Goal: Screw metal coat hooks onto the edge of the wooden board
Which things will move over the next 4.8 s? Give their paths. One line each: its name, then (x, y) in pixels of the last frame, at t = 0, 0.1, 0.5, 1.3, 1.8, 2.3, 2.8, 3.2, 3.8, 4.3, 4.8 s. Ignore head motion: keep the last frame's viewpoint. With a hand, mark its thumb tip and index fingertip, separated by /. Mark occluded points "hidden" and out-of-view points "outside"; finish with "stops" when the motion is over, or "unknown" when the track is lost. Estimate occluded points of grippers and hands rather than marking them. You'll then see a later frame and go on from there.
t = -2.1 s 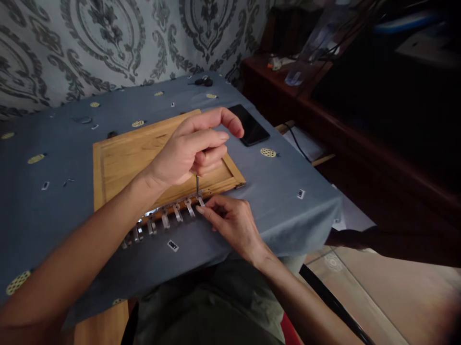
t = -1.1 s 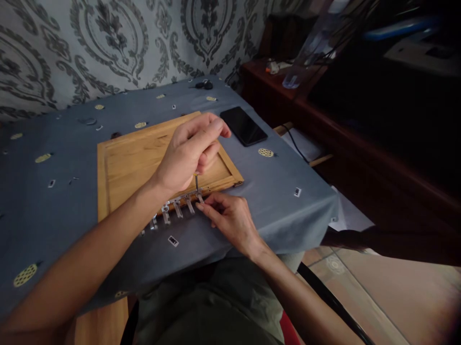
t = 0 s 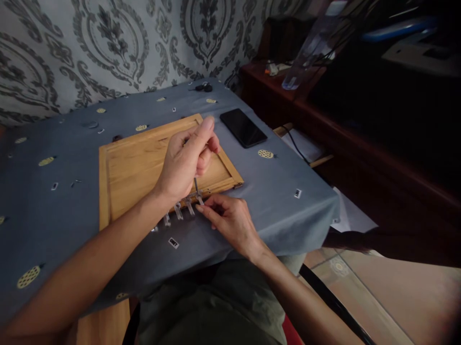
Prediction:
yellow and black screwdriver: (195, 178) (195, 178) (196, 169) (193, 175) (192, 175) (194, 177) (185, 171) (184, 181) (203, 175) (196, 168) (212, 177)
left hand: (218, 109)/(213, 152) (220, 109)/(213, 152) (218, 114)/(210, 142) (214, 121)/(216, 139) (205, 118)/(203, 137) (222, 114)/(219, 140) (211, 98)/(205, 131) (207, 112)/(200, 145) (214, 116)/(211, 148) (209, 132)/(211, 149) (215, 148)/(226, 146)

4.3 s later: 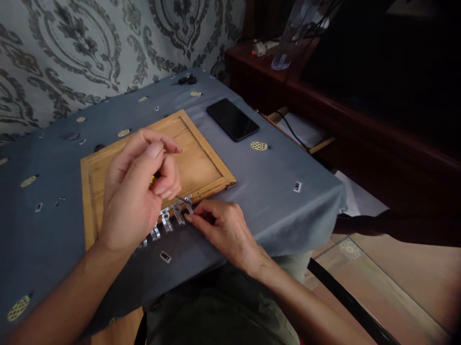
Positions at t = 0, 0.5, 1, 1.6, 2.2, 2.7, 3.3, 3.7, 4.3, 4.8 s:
yellow and black screwdriver: (160, 184) (183, 192) (180, 189) (184, 188) (198, 195) (193, 178) (188, 182) (188, 177) (200, 187) (211, 194)
left hand: (172, 137)/(175, 159) (185, 155)/(193, 153) (190, 144)/(182, 153) (180, 140)/(202, 159) (192, 116)/(197, 152) (208, 114)/(206, 153) (192, 123)/(201, 156) (187, 125)/(206, 154) (217, 132)/(218, 164) (241, 140)/(227, 168)

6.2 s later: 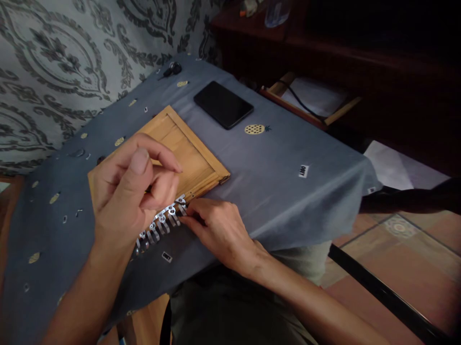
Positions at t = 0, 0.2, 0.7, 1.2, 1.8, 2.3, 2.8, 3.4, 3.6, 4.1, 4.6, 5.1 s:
yellow and black screwdriver: (151, 193) (148, 207) (138, 193) (132, 202) (136, 199) (139, 203) (141, 212) (153, 185) (176, 196) (151, 187) (146, 194) (142, 201)
left hand: (157, 144)/(180, 172) (137, 142)/(156, 161) (127, 133)/(159, 165) (49, 156)/(68, 173) (106, 138)/(121, 170) (112, 156)/(133, 173) (109, 170)/(129, 183) (156, 146)/(167, 159) (163, 153)/(161, 169) (153, 152)/(148, 160) unknown

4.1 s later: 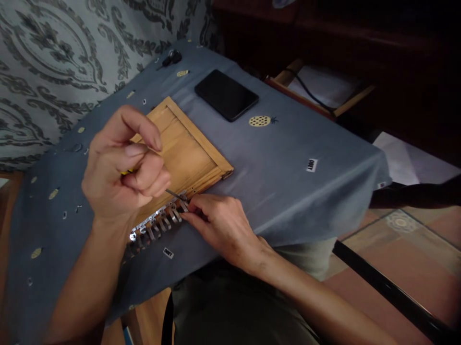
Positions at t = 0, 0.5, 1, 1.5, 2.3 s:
yellow and black screwdriver: (150, 182) (145, 190) (141, 197) (141, 199) (144, 199)

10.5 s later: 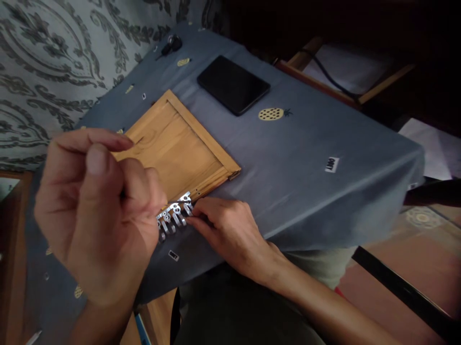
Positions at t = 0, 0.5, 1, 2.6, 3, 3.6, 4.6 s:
yellow and black screwdriver: hidden hidden (151, 211) hidden (138, 220) (150, 214) (121, 221)

